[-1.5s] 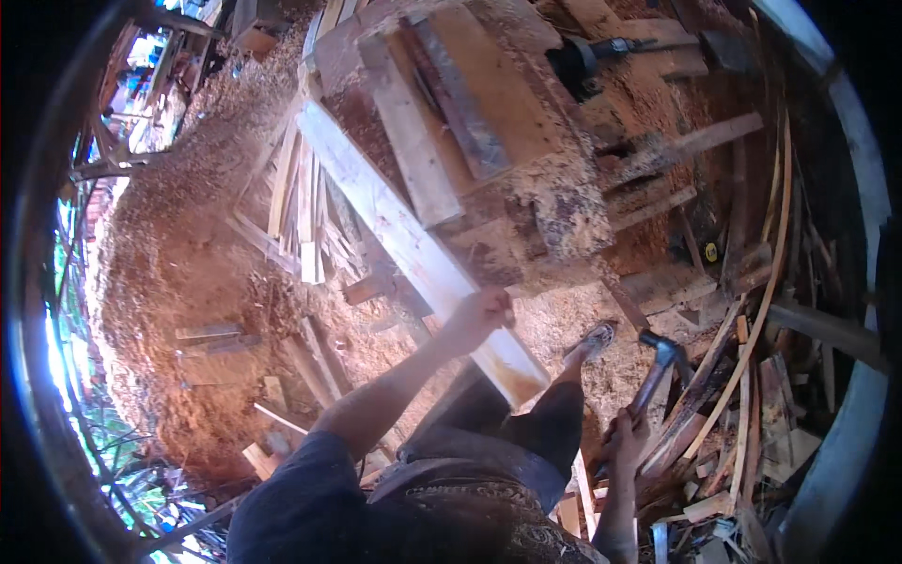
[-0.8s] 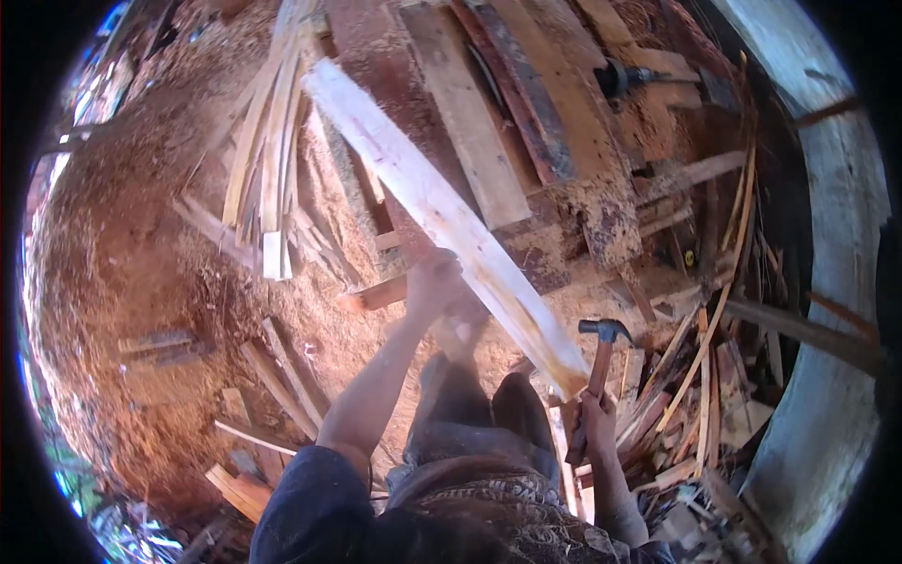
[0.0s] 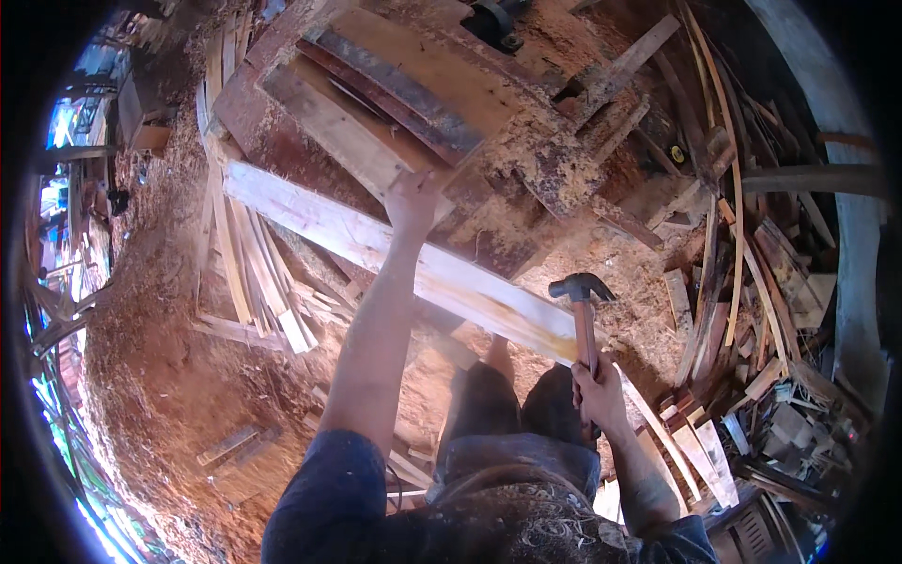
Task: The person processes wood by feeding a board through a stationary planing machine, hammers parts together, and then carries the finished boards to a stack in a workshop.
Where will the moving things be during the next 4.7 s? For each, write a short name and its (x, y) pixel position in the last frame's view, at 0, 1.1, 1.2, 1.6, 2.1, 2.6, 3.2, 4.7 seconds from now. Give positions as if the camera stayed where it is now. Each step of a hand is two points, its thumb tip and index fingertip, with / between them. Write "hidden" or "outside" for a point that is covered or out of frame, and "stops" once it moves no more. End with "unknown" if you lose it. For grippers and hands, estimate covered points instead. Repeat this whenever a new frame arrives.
claw hammer: (585, 341) (577, 118) (600, 105) (608, 100) (575, 121) (586, 115) (569, 122) (557, 95)
left hand: (432, 176)/(429, 172) (426, 185)/(422, 181) (425, 186)/(421, 181) (427, 184)/(424, 180) (427, 186)/(427, 183) (431, 186)/(429, 182) (429, 180)/(431, 177) (488, 110)/(482, 116)
right hand: (577, 365)/(577, 363) (588, 113)/(586, 135) (601, 101)/(598, 124) (607, 97)/(606, 117) (576, 123)/(587, 143) (597, 101)/(600, 122) (567, 122)/(577, 139) (559, 137)/(570, 121)

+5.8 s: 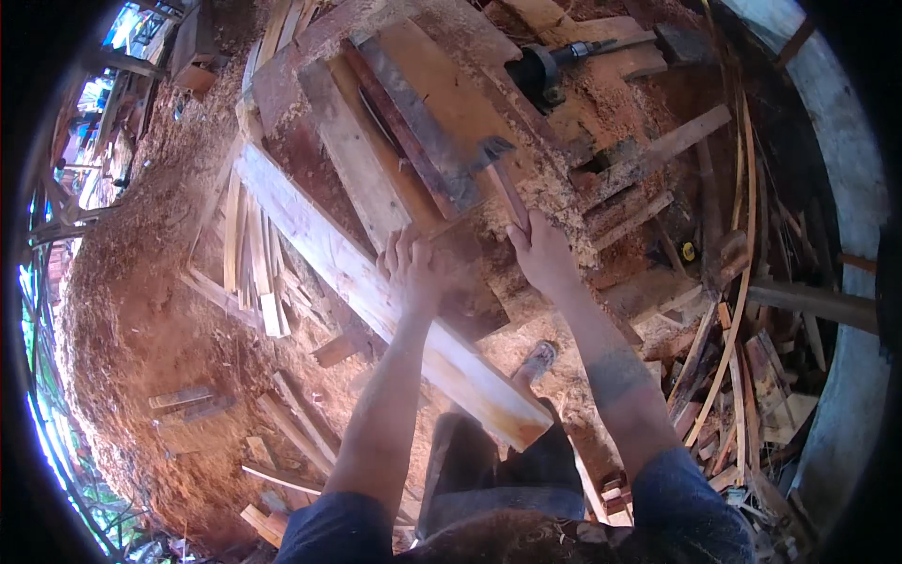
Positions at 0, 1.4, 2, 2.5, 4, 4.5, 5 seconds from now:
long pale wooden board: (381, 300) (381, 300) (384, 297) (402, 363) (477, 310) (428, 236) (394, 178)
claw hammer: (510, 195) (700, 247) hidden hidden hidden hidden hidden
left hand: (435, 256)/(422, 238) (412, 263)/(403, 234) (336, 297)/(341, 300) (368, 339)/(387, 321) (469, 265)/(407, 260) (398, 153)/(344, 156) (367, 133)/(319, 128)
right hand: (518, 230)/(537, 223) (702, 266)/(705, 265) (544, 403)/(529, 401) (580, 477)/(575, 475) (606, 470)/(585, 456) (569, 411)/(550, 403) (459, 352)/(473, 301)

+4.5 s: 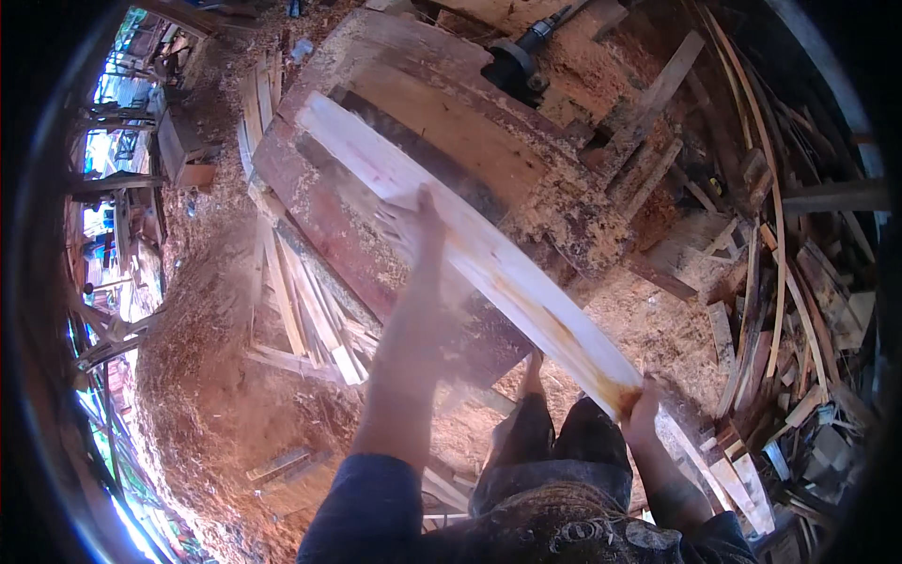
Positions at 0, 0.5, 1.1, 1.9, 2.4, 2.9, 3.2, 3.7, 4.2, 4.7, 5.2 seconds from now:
long pale wooden board: (476, 251) (428, 208) (394, 174) (301, 103) (301, 106) (222, 168) (242, 280) (359, 352) (477, 439) (771, 554) (650, 420)
left hand: (423, 185)/(375, 203) (388, 174)/(341, 184) (403, 181)/(367, 187) (346, 277)/(324, 285) (351, 278)/(333, 277) (342, 280)/(326, 279) (277, 270)/(295, 237) (362, 311)/(387, 315) (456, 353)/(458, 330) outside/(694, 558) (642, 428)/(658, 420)
right hand: (647, 376)/(629, 373) (535, 350)/(535, 301) (490, 304)/(484, 249) (318, 133)/(312, 103) (319, 121)/(311, 93) (199, 188)/(220, 178) (256, 263)/(293, 258) (532, 459)/(522, 418) (645, 523)/(646, 492) unknown

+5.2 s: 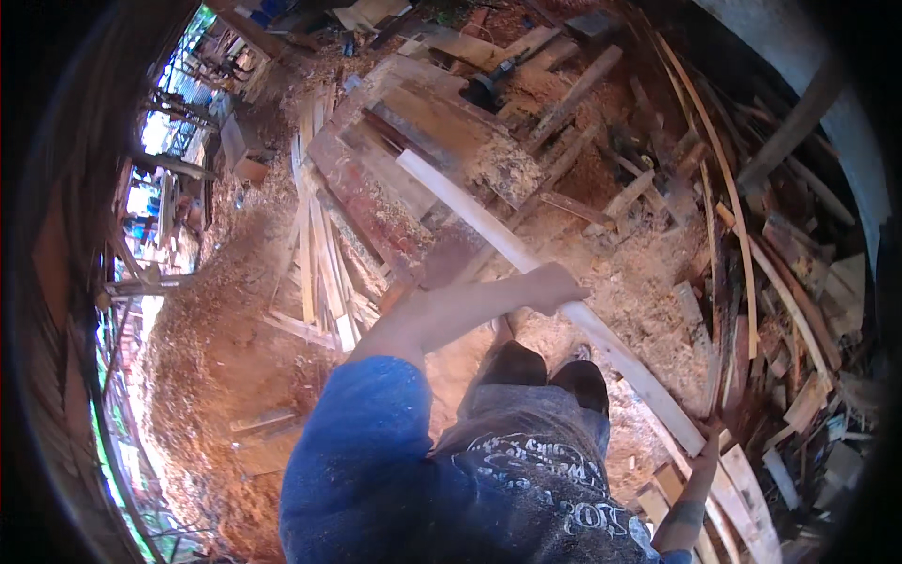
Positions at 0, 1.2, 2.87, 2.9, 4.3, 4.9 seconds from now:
long pale wooden board: (561, 296) (517, 278) (426, 189) (425, 188) (348, 108) (362, 110)
left hand: (556, 307)/(570, 299) (458, 220)/(450, 219) (410, 172)/(399, 176) (410, 169)/(399, 173) (361, 233)/(346, 240) (371, 237)/(356, 237)
right hand: (705, 421)/(695, 418) (654, 398)/(641, 394) (529, 257)/(522, 257) (527, 253)/(520, 253) (370, 133)/(370, 117) (357, 107)/(350, 97)

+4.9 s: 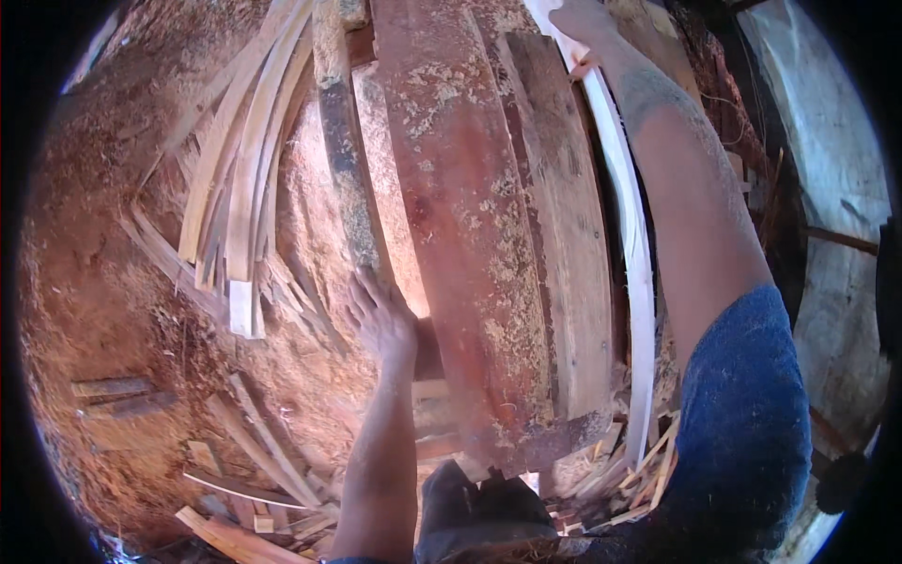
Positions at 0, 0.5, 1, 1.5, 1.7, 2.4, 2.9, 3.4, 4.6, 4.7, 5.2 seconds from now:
long pale wooden board: (552, 21) outside outside (498, 216) (448, 311) (440, 304) (447, 385) (433, 512) (433, 538) (431, 529) (430, 527)
thin pale wood strip: (634, 233) (634, 233) (634, 233) (634, 233) (634, 233) (616, 246) (611, 386) (586, 359) (544, 431) (544, 426) (538, 431)
left hand: (389, 286)/(356, 268) (388, 292)/(355, 270) (394, 290)/(359, 272) (386, 298)/(371, 270) (482, 359)/(442, 329) (490, 361)/(431, 339) (469, 433)/(468, 410) (419, 530)/(443, 499) (414, 539)/(448, 535) (411, 532)/(445, 529) (412, 523)/(446, 527)
right hand: (560, 12)/outside outside outside (486, 392)/(500, 341) (511, 472)/(527, 433) (640, 448)/(646, 443) (629, 549)/(622, 544) (591, 548)/(599, 529) (556, 550)/(559, 542) (555, 548)/(562, 538) (545, 548)/(549, 540)

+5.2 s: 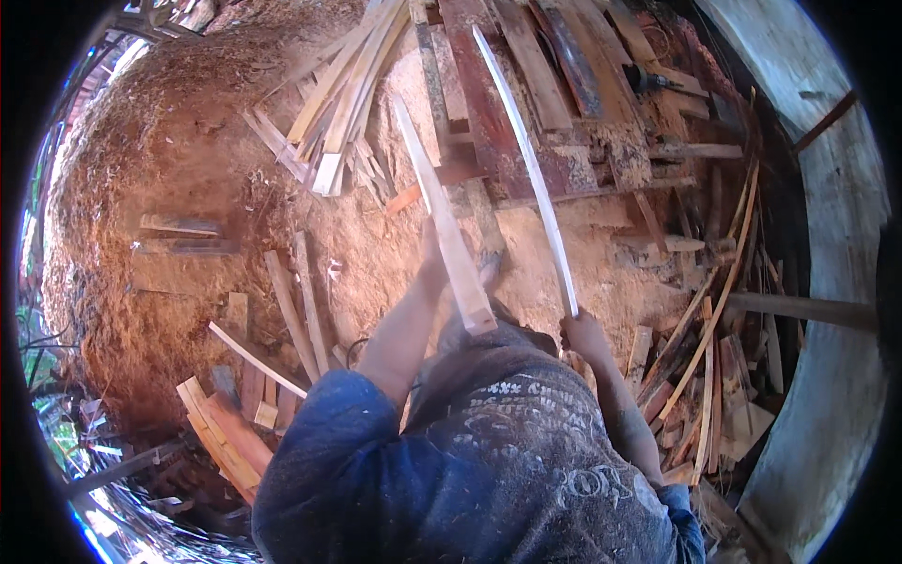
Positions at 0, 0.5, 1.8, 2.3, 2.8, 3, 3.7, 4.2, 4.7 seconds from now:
long pale wooden board: (443, 226) (450, 220) (403, 277) (402, 265) (384, 266) (401, 296) (508, 421) (623, 455) (583, 529)
thin pale wood strip: (536, 172) (538, 178) (544, 210) (639, 278) (542, 489) (559, 492) outside hidden hidden
left hand: (428, 215)/(457, 228) (430, 207)/(458, 216) (396, 267)/(414, 272) (407, 268)/(412, 280) (449, 305)/(441, 304) (461, 332)/(452, 324) (515, 426)/(511, 402) (623, 450)/(635, 425) (602, 534)/(610, 519)
right hand: (563, 320)/(567, 321) (564, 319)/(565, 319) (562, 350)/(561, 345) (557, 438)/(555, 439) (475, 489)/(468, 484) (475, 502)/(471, 499) outside/(621, 562) (472, 504)/(464, 497) (538, 534)/(539, 512)

